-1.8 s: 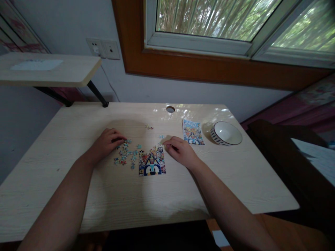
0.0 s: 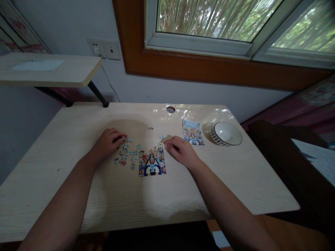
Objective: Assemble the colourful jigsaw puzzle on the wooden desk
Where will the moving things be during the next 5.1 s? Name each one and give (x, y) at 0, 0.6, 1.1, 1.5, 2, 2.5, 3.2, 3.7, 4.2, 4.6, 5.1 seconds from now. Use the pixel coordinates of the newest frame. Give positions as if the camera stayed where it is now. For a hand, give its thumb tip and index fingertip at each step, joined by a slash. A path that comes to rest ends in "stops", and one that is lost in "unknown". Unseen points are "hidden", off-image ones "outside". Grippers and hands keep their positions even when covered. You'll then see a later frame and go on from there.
small multicoloured jigsaw piece: (151, 128) (151, 128) (151, 128) (151, 130) (148, 135) (147, 140) (146, 148) (148, 150) (149, 150) (147, 151) (147, 152)
left hand: (125, 139)/(127, 137) (135, 139)/(139, 136) (144, 132)/(150, 129) (147, 133)/(150, 131) (145, 134)/(148, 133) (146, 140)/(145, 140) (144, 145)/(144, 146) (147, 149)/(146, 149) (147, 149)/(147, 149) (144, 150)/(142, 150) (138, 153)/(142, 153)
right hand: (169, 146)/(164, 145) (169, 146)/(164, 145) (169, 146)/(164, 145) (169, 146)/(163, 145) (169, 146)/(163, 145) (169, 146)/(164, 145) (169, 146)/(163, 146) (168, 146)/(163, 146) (169, 146)/(163, 146) (168, 147)/(162, 146) (156, 160)/(149, 154)

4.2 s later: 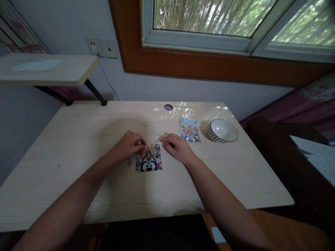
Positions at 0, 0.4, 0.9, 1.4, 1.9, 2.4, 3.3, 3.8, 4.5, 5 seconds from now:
left hand: (145, 146)/(145, 146) (141, 147)/(140, 147) (135, 150)/(139, 149) (139, 155)/(145, 153) stops
right hand: (165, 143)/(160, 143) (164, 144)/(158, 143) (153, 157)/(146, 151) (152, 157)/(146, 151) (153, 157)/(147, 151) (155, 154)/(150, 150) (151, 158)/(146, 151) (153, 157)/(148, 151) (151, 158)/(146, 151) (154, 156)/(149, 152)

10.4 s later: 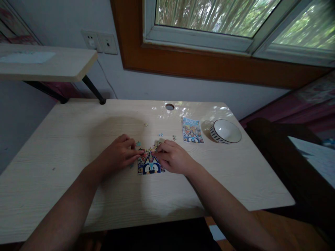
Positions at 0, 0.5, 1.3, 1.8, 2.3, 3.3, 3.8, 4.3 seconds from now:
small yellowish jigsaw piece: (145, 125) (145, 125) (145, 125) (145, 125) (145, 125) (145, 139) (145, 141) (147, 143)
left hand: (139, 156)/(145, 153) (139, 156)/(145, 153) (118, 131)/(121, 129) (121, 133)/(124, 132) (126, 134)/(127, 135) (139, 156)/(145, 155) stops
right hand: (158, 159)/(152, 156) (153, 160)/(149, 152) (181, 133)/(174, 128) (168, 139)/(163, 135) (153, 127)/(151, 123) (149, 140)/(146, 141) (151, 139)/(146, 136) (148, 143)/(146, 139)

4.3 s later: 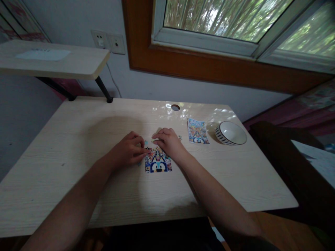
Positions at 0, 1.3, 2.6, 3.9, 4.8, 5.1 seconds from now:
right hand: (154, 142)/(152, 139) (154, 145)/(153, 143) (153, 148)/(151, 146) (161, 134)/(157, 133) stops

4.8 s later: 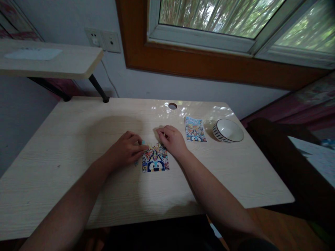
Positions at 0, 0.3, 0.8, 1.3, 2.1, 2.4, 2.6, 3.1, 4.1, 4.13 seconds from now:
small blue and orange jigsaw piece: hidden hidden hidden (126, 158) (126, 158) (126, 158) (125, 159) (125, 161) (123, 165) (123, 165)
left hand: (144, 153)/(149, 148) (143, 153)/(149, 148) (142, 149)/(148, 145) (130, 133)/(134, 130) (113, 123)/(116, 119) (114, 123)/(118, 120) (115, 124)/(119, 121) (117, 125)/(121, 122) stops
right hand: (159, 133)/(155, 132) (159, 133)/(155, 132) (162, 135)/(152, 131) (164, 134)/(154, 130) (157, 142)/(147, 140) (134, 163)/(130, 157) (131, 167)/(127, 160) (128, 166)/(127, 162) (127, 169)/(125, 166) (127, 168)/(125, 166)

